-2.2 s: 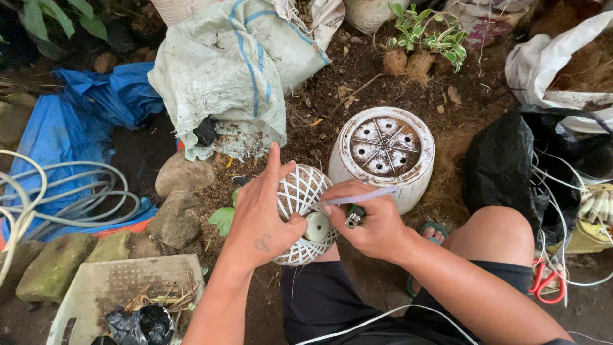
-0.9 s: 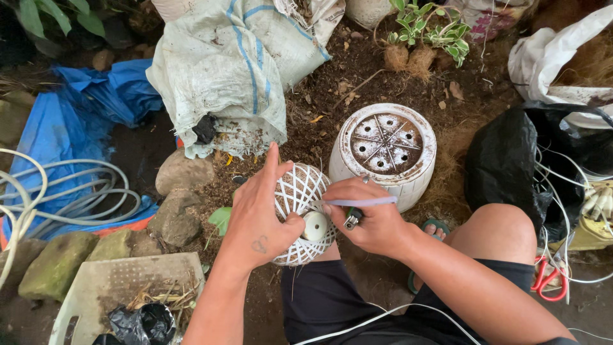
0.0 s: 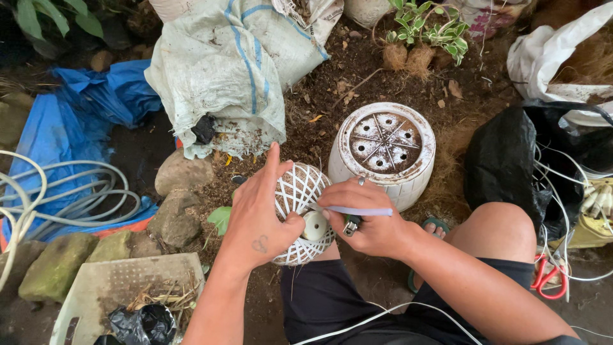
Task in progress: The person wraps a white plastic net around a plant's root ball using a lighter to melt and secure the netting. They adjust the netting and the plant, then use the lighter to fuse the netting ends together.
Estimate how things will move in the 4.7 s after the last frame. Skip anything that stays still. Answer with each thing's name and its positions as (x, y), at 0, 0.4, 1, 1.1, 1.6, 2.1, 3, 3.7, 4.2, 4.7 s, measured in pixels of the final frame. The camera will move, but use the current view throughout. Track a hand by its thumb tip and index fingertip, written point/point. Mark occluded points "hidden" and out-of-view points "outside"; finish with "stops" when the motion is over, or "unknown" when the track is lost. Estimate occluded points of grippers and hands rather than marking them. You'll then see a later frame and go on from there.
white netted root ball with plant: (301, 214) (302, 214) (300, 213) (301, 212) (296, 212) (290, 216) (292, 233) (295, 234) stops
translucent glue stick: (358, 211) (353, 209) (366, 213) (399, 135) (390, 154) (390, 161) stops
green lighter: (351, 223) (346, 222) (357, 205) (391, 152) (395, 170) (412, 164) (421, 176) stops
white plastic cord: (402, 305) (402, 305) (402, 305) (402, 305) (402, 305) (402, 305) outside (402, 246) (401, 244) (406, 246)
left hand: (291, 217)/(268, 144) (292, 217)/(269, 145) (287, 217)/(267, 140) (284, 217)/(263, 142) (282, 225)/(258, 150) (276, 224)/(251, 149) (291, 236)/(262, 161) (289, 239)/(271, 157) (289, 237)/(276, 161) (292, 238)/(280, 164)
right hand: (328, 215)/(321, 206) (326, 210)/(325, 204) (360, 196)/(347, 179) (385, 159)/(381, 145) (397, 180)/(396, 167) (409, 170)/(418, 159) outside (339, 150)/(337, 156) (334, 166)/(331, 172) (338, 177)/(332, 175)

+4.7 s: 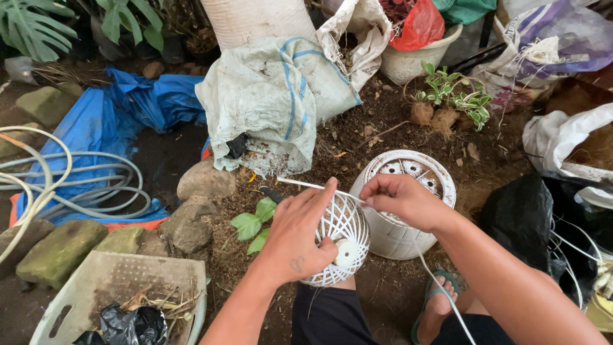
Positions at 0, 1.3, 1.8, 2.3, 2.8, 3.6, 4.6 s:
white plastic cord: (428, 269) (432, 267) (423, 296) (422, 302) (424, 301) (428, 302) (439, 302)
right hand: (369, 202)/(363, 199) (353, 187)/(347, 185) (352, 237)/(353, 238) (349, 242)/(352, 241) (349, 241)/(352, 240) (348, 244)/(350, 240) (349, 242)/(354, 235)

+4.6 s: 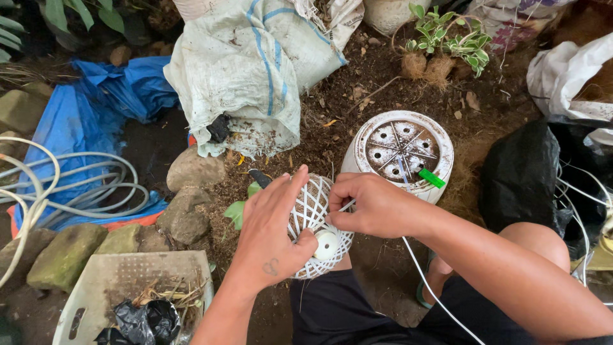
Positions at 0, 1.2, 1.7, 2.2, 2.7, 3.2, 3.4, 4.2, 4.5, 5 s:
white plastic cord: (425, 283) (415, 290) (416, 290) (416, 290) (414, 291) (417, 292) (415, 292) (410, 286) stops

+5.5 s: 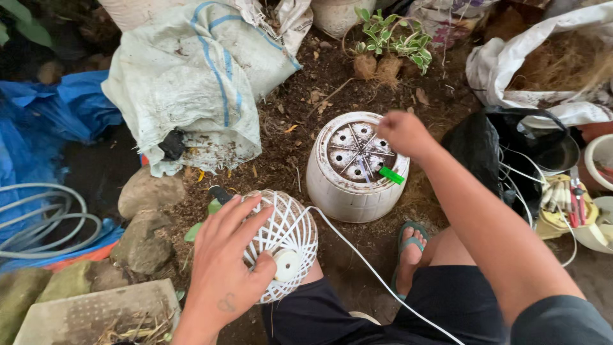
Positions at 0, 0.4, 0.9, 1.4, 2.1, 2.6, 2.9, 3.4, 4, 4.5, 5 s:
translucent glue stick: (364, 166) (364, 166) (364, 166) (364, 166) (364, 168) (316, 159) (254, 205) (241, 207) (254, 204) (260, 202) (264, 203)
green lighter: (391, 175) (383, 170) (396, 149) (402, 167) (374, 182) (352, 168) (314, 207) (338, 205) (331, 219) stops
left hand: (263, 256)/(265, 209) (264, 256)/(267, 209) (266, 258)/(273, 211) (260, 243)/(265, 211) (260, 240)/(264, 212) (264, 233)/(265, 200) (269, 237)/(270, 187) (266, 232)/(254, 180) (272, 230)/(262, 179) (277, 227)/(268, 177) (279, 225)/(271, 175)
right hand: (375, 129)/(380, 130) (388, 174)/(388, 167) (399, 152)/(395, 141) (405, 142)/(406, 146) (370, 190)/(377, 179) (345, 174)/(343, 170) (313, 210)/(306, 200) (356, 174)/(342, 168) (340, 191)/(330, 212) stops

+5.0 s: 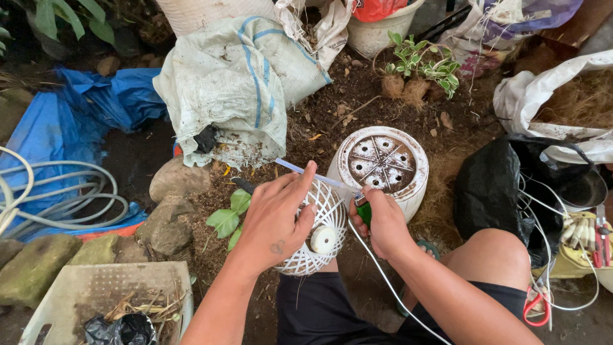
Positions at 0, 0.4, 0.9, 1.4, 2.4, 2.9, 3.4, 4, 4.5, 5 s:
translucent glue stick: (313, 174) (313, 175) (314, 175) (313, 175) (316, 176) (345, 128) (378, 221) (365, 229) stops
green lighter: (363, 209) (362, 210) (362, 209) (362, 210) (369, 170) (377, 154) (369, 235) (356, 242) stops
right hand: (368, 188)/(356, 208) (366, 189)/(355, 210) (367, 188)/(356, 211) (366, 190)/(356, 212) (351, 192)/(354, 182) (357, 170)/(361, 166) (340, 232)/(339, 224) (331, 237)/(329, 227) stops

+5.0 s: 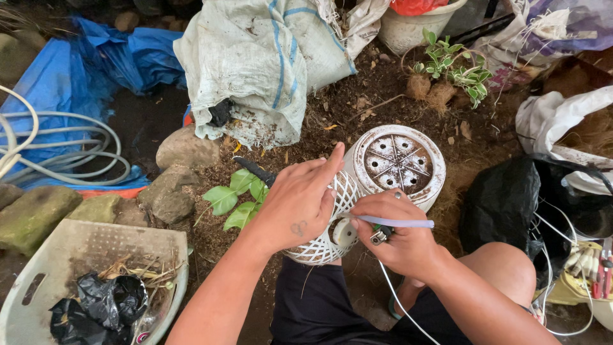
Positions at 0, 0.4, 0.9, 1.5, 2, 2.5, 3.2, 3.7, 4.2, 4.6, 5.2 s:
translucent glue stick: (393, 222) (390, 231) (386, 231) (395, 225) (401, 219) (400, 214) (396, 203) (398, 213) (395, 189) (391, 209) (397, 221)
green lighter: (381, 234) (379, 240) (373, 241) (382, 236) (387, 231) (389, 227) (385, 218) (387, 227) (384, 205) (380, 222) (383, 234)
right hand: (354, 223)/(354, 213) (354, 227)/(353, 217) (350, 226)/(348, 217) (356, 222)/(355, 213) (358, 220)/(360, 210) (359, 220)/(360, 210) (356, 215)/(359, 205) (357, 220)/(360, 210) (356, 209)/(356, 208) (350, 221)/(351, 214) (355, 224)/(357, 214)

